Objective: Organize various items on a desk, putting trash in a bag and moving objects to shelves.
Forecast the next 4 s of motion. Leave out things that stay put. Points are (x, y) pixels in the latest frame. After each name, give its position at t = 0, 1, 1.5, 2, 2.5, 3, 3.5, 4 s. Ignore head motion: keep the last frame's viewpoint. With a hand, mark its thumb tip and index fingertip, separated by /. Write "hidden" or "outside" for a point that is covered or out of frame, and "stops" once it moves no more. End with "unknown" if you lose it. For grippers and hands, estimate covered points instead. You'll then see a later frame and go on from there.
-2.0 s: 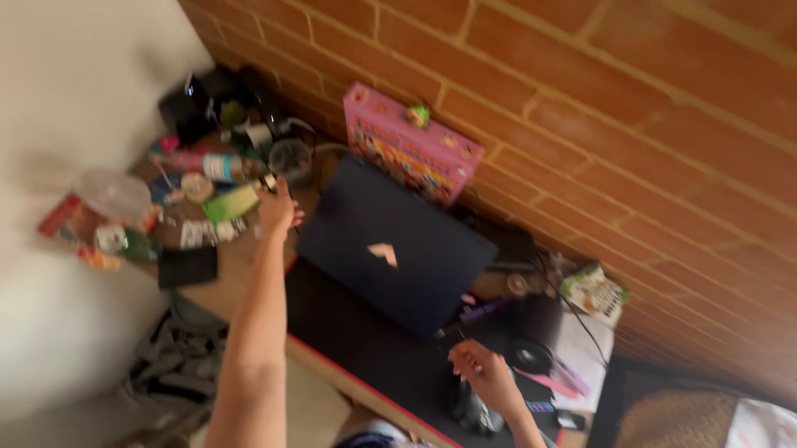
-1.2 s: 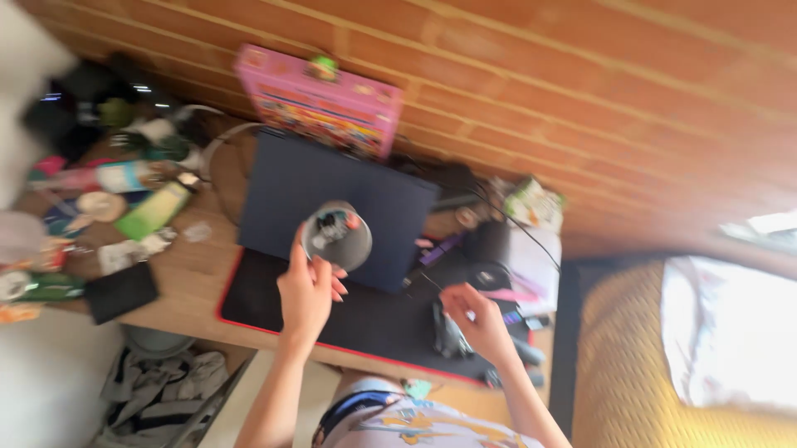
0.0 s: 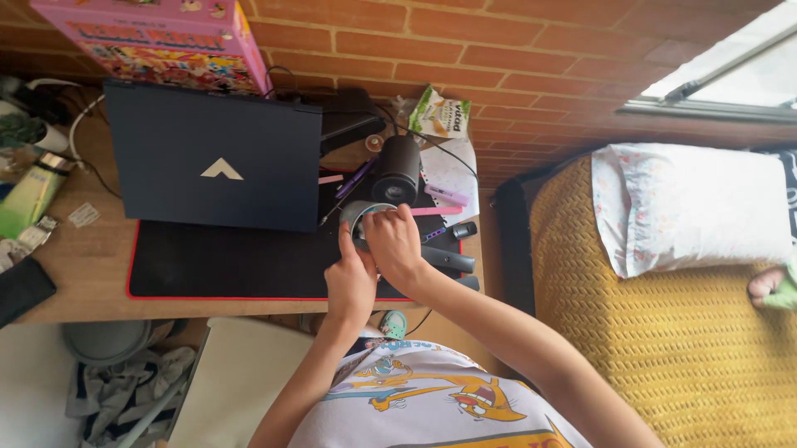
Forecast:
gray plastic cup: (361, 224) (300, 252) (274, 260) (292, 255) (376, 250) (338, 264) (323, 261) (333, 249)
small silver clip: hidden (283, 256) (327, 269) (315, 272) (301, 275) stops
left hand: (369, 254)/(344, 224) (294, 270)/(273, 252) (262, 282)/(247, 261) (281, 273)/(275, 255) (386, 288)/(352, 220) (369, 283)/(327, 237) (355, 279)/(307, 237) (359, 270)/(315, 226)
right hand: (374, 236)/(376, 225) (307, 260)/(292, 254) (343, 263)/(339, 259) (343, 263)/(332, 253) (398, 248)/(397, 233) (425, 227)/(421, 214) (422, 222)/(417, 211) (437, 220)/(438, 217)

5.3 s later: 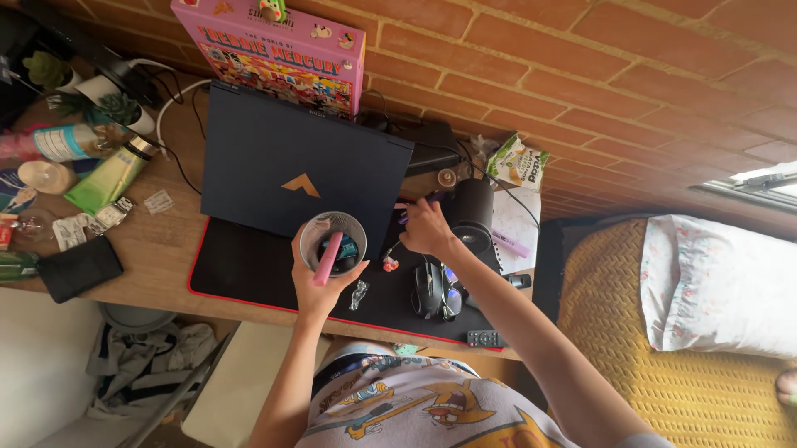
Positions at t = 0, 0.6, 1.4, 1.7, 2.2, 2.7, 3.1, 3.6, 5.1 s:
gray plastic cup: (333, 244) (341, 245) (362, 246) (336, 242) (336, 243) (339, 244) (368, 244) (363, 246) (330, 244)
purple pen: (421, 205) (421, 205) (421, 205) (421, 205) (424, 212) (410, 208) (410, 211) (429, 215) (372, 229)
left hand: (367, 264)/(317, 222) (372, 264)/(322, 222) (394, 267)/(352, 222) (370, 258)/(322, 218) (369, 262)/(322, 221) (370, 263)/(325, 222) (395, 268)/(355, 223) (391, 269)/(348, 222) (362, 261)/(317, 224)
right hand: (410, 235)/(414, 226) (400, 250)/(396, 245) (378, 241)/(372, 218) (425, 200)/(420, 197) (398, 227)/(397, 220) (418, 207)/(419, 200) (435, 191)/(432, 179) (423, 174)/(401, 188) (397, 217)/(392, 202)

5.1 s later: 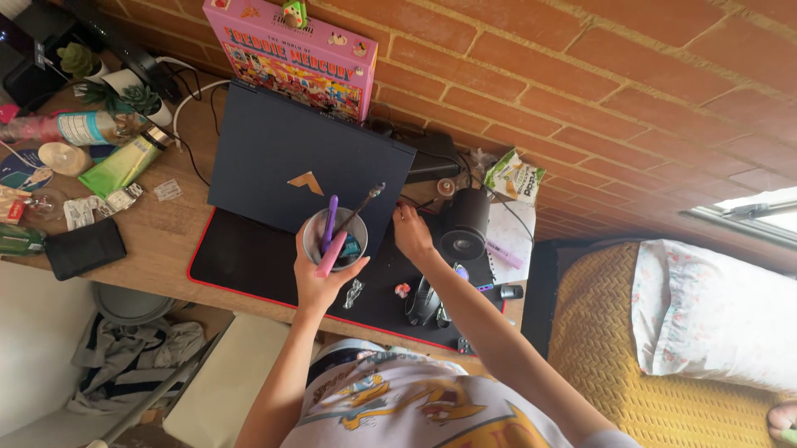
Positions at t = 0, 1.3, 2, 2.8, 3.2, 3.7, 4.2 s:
gray plastic cup: (335, 239) (382, 240) (376, 240) (317, 248) (331, 236) (372, 251) (367, 240)
light pink pen: (400, 208) (487, 217) (406, 212) stops
thin dark stick: hidden hidden hidden (409, 211) (394, 242) (398, 260) hidden
left hand: (365, 258)/(324, 219) (409, 265)/(369, 218) (405, 266)/(360, 218) (350, 267)/(302, 230) (363, 256)/(318, 217) (396, 275)/(357, 228) (395, 267)/(360, 221)
right hand: (399, 224)/(396, 209) (474, 235)/(462, 224) (447, 244)/(456, 223) (414, 233)/(420, 229) (413, 255)/(411, 249) (417, 288)/(406, 261) (502, 185)/(516, 162)

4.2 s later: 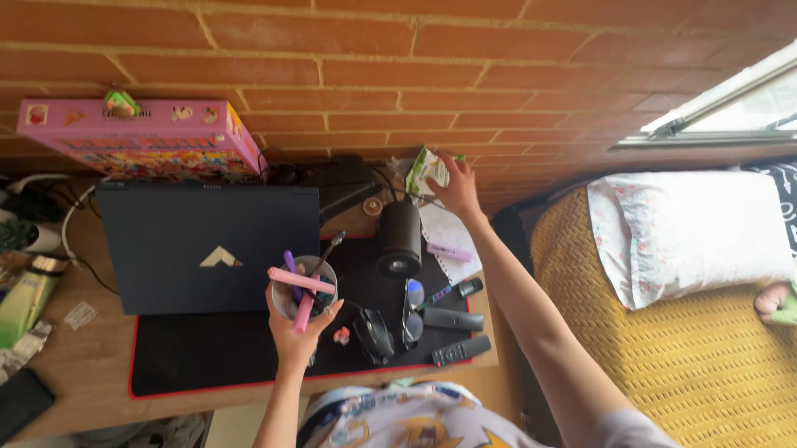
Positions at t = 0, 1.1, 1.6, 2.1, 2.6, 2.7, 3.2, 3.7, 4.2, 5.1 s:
gray plastic cup: (304, 287) (348, 201) (384, 160) (342, 248) stops
lilac highlighter: (450, 251) (450, 251) (450, 251) (450, 251) (450, 251) (450, 251) (446, 247) (443, 242) (486, 216) (401, 235)
green and white snack wrappers: (431, 172) (444, 149) (503, 182) (495, 208) (484, 220) (485, 223) (396, 253) (282, 298) (272, 319) (325, 281)
left hand: (339, 305)/(288, 271) (375, 224)/(334, 182) (404, 178)/(376, 132) (367, 260)/(324, 234) (365, 262)/(326, 240) (360, 278)/(325, 257) (422, 281)/(384, 208) (279, 275)/(281, 264) (271, 288)/(279, 283) (329, 285)/(324, 259)
right hand: (429, 179)/(434, 153) (456, 140)/(462, 137) (519, 171)/(527, 165) (508, 197)/(515, 186) (501, 216)/(506, 199) (500, 216)/(506, 197) (384, 244)/(388, 228) (443, 252)/(444, 231) (468, 226)/(473, 224) (358, 251)/(346, 227)

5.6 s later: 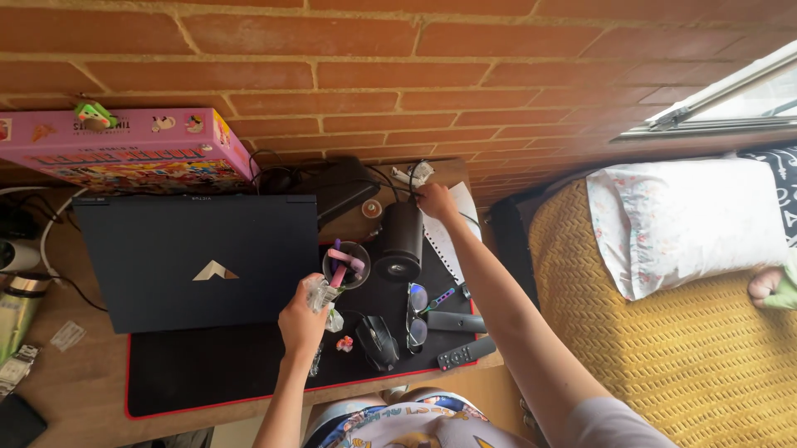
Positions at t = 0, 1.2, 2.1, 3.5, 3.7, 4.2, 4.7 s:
green and white snack wrappers: (324, 300) (320, 302) (314, 288) (297, 329) (298, 329) (295, 326) (286, 326)
dark makeup pencil: (408, 182) (433, 205) (364, 276) hidden hidden hidden hidden
purple and teal perforated tool: (437, 300) (437, 300) hidden (444, 297) (434, 295) (342, 256) hidden
left hand: (328, 296)/(317, 276) (327, 294)/(315, 276) (329, 274)/(312, 266) (289, 306)/(292, 304) (291, 305)/(294, 303) (292, 304)/(293, 300) (281, 299)/(284, 300)
right hand: (419, 196)/(417, 192) (427, 209)/(420, 199) (374, 282)/(373, 271) (456, 303)/(449, 292) (436, 301)/(435, 290) (349, 271)/(341, 254) (421, 192)/(423, 183)

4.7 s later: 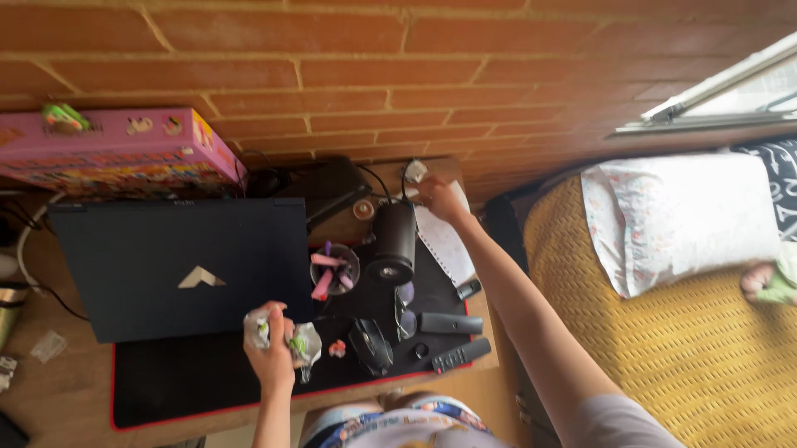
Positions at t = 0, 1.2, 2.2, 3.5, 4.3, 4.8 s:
green and white snack wrappers: (281, 336) (275, 331) (282, 339) (281, 377) (281, 374) (275, 380)
small crumpled white wrapper: (416, 172) (416, 172) (448, 185) hidden hidden hidden
short black marker: hidden hidden hidden (416, 233) (439, 264) (328, 272)
left hand: (276, 309)/(280, 308) (269, 305)/(273, 304) (279, 314)/(281, 315) (282, 343)/(285, 346) (281, 344)/(285, 344) (272, 349)/(275, 348)
right hand: (418, 194)/(421, 185) (394, 180)/(417, 161) (457, 185)/(459, 186) (414, 237)/(416, 222) (446, 259)/(448, 255) (333, 276)/(327, 272)

